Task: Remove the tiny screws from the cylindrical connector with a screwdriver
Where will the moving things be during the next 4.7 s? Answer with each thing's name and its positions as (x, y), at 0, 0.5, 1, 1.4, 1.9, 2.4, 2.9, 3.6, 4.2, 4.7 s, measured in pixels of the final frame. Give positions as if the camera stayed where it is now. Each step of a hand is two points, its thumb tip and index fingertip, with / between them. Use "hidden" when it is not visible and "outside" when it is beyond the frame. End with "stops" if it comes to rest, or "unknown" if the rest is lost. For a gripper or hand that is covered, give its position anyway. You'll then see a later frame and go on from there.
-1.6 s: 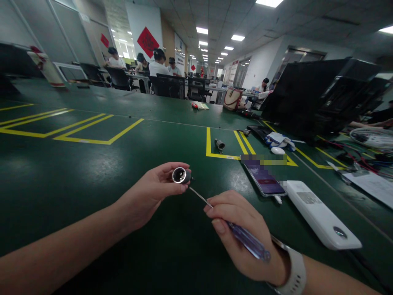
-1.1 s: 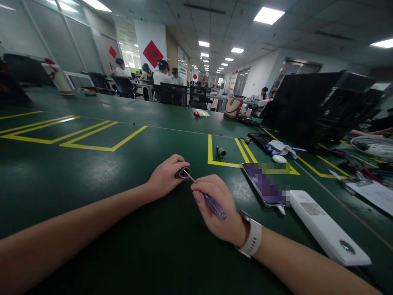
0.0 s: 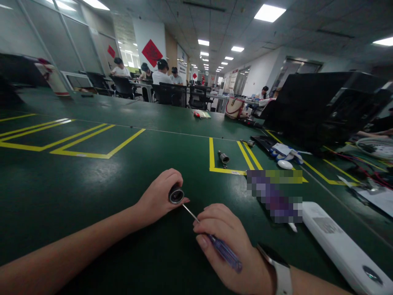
purple-handled screwdriver: (213, 239) (203, 217) (206, 207) (206, 209) (209, 204) (210, 205) (197, 222) (209, 205) stops
left hand: (188, 198)/(181, 190) (186, 197)/(180, 200) (188, 195)/(178, 200) (185, 193)/(180, 199) (187, 197)/(182, 202) (182, 195)/(181, 200) (182, 196)/(182, 199) (184, 196)/(182, 199) (184, 200)/(183, 203) (182, 199)/(182, 203)
right hand: (203, 242)/(193, 235) (193, 215)/(188, 211) (197, 206)/(193, 205) (196, 208)/(192, 208) (202, 201)/(198, 203) (204, 200)/(201, 206) (193, 225)/(186, 225) (201, 205)/(196, 209) stops

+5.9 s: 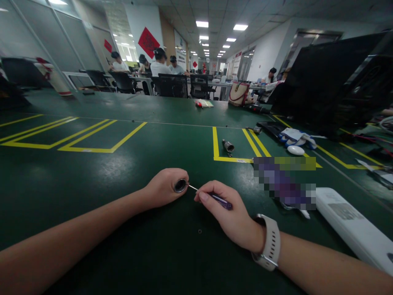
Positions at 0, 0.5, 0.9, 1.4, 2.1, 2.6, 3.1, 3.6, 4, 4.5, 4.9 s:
cylindrical metal connector: (180, 186) (180, 187) (181, 188) (177, 186) (180, 191) (180, 190) (177, 177) (178, 170) (181, 173) (181, 187) (175, 169)
purple-handled screwdriver: (211, 196) (204, 201) (211, 199) (209, 190) (208, 191) (221, 193) (211, 190) (196, 215) (210, 265) (204, 266) (214, 229)
left hand: (187, 186)/(184, 188) (190, 185)/(183, 189) (189, 185)/(184, 191) (187, 184)/(182, 189) (185, 187)/(182, 193) (187, 186)/(185, 192) (187, 180)/(180, 180) (184, 172)/(182, 170) (187, 180)/(185, 173) (193, 192)/(194, 188) (185, 171)/(187, 159)
right hand: (201, 196)/(197, 201) (195, 206)/(187, 203) (199, 199)/(195, 205) (203, 187)/(197, 192) (206, 187)/(203, 195) (209, 182)/(212, 199) (198, 190)/(192, 186) (188, 222)/(177, 223) (203, 289)/(189, 280) outside (209, 230)/(196, 231)

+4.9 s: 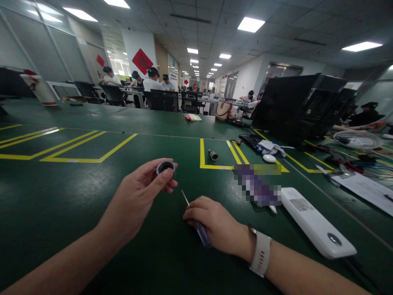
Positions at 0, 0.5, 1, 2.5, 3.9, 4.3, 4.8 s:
cylindrical metal connector: (166, 170) (171, 186) (177, 193) (180, 209) (182, 202) (182, 202) (185, 205)
purple-handled screwdriver: (196, 221) (220, 196) (217, 202) (209, 258) (222, 200) (220, 200) (224, 212)
tiny ring-shaped fastener: (183, 222) (183, 222) hidden hidden (207, 229) (205, 229) hidden
tiny ring-shaped fastener: (182, 195) (182, 195) (196, 215) hidden hidden hidden hidden
left hand: (173, 170)/(175, 163) (177, 187)/(178, 177) (181, 194)/(181, 182) (186, 213)/(190, 199) (186, 206)/(186, 192) (186, 206)/(185, 193) (189, 208)/(191, 193)
right hand: (192, 222)/(182, 224) (208, 190)/(208, 204) (202, 201)/(203, 214) (194, 240)/(184, 243) (210, 196)/(214, 214) (206, 200)/(209, 216) (209, 210)/(200, 217)

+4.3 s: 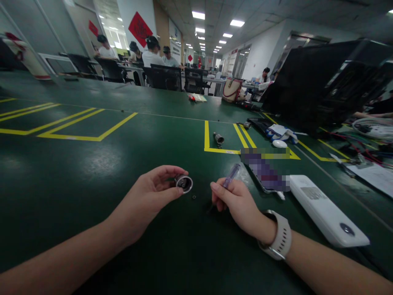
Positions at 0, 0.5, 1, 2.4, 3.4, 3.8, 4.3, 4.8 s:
cylindrical metal connector: (184, 184) (187, 187) (185, 194) (178, 179) (185, 181) (189, 190) (186, 195) (185, 195)
purple-handled screwdriver: (225, 184) (232, 198) (217, 236) (229, 189) (240, 198) (224, 221) (220, 229) (216, 233)
left hand: (188, 188)/(187, 174) (191, 191)/(194, 175) (189, 194)/(194, 181) (186, 184)/(185, 169) (189, 184)/(188, 170) (191, 193)/(194, 178) (186, 193)/(197, 185) (187, 192)/(196, 183)
right hand: (210, 183)/(213, 200) (214, 195)/(203, 202) (199, 221)/(190, 221) (213, 186)/(207, 198) (221, 192)/(211, 203) (204, 215)/(192, 211) (201, 219)/(189, 216) (198, 221)/(186, 216)

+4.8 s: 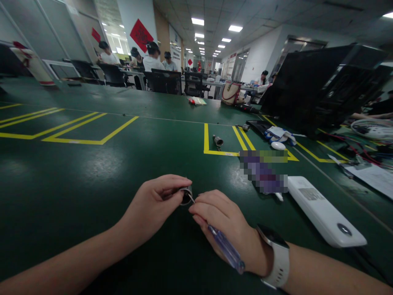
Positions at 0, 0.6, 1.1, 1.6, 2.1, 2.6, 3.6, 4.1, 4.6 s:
cylindrical metal connector: (185, 197) (185, 194) (186, 189) (178, 190) (175, 192) (176, 190) (172, 175) (172, 179) (174, 180)
purple-handled screwdriver: (215, 233) (213, 236) (222, 229) (219, 202) (212, 204) (214, 194) (203, 186) (204, 181) (205, 182)
left hand: (187, 194)/(195, 185) (187, 193)/(194, 184) (190, 199)/(197, 179) (185, 194)/(181, 187) (186, 192)/(180, 197) (188, 186)/(182, 192) (183, 173)/(176, 178) (181, 178)/(176, 183) (182, 177)/(178, 182)
right hand: (198, 221)/(186, 216) (195, 221)/(185, 220) (201, 220)/(190, 216) (207, 197)/(199, 196) (203, 207)/(200, 204) (207, 192)/(201, 195) (195, 188)/(187, 184) (199, 180)/(195, 180) (198, 180)/(192, 181)

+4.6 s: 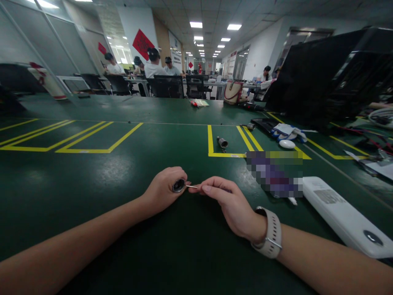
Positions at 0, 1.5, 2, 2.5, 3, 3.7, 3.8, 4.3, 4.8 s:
purple-handled screwdriver: (210, 188) (204, 190) (206, 191) (207, 193) (211, 194) (210, 199) (206, 201) (200, 201) (202, 194)
right hand: (203, 187)/(196, 189) (198, 192)/(190, 190) (199, 190)/(192, 192) (204, 189)/(196, 194) (207, 187)/(202, 199) (203, 196)/(199, 204) (198, 203)/(193, 204) (193, 206)/(187, 204) (193, 199)/(186, 195)

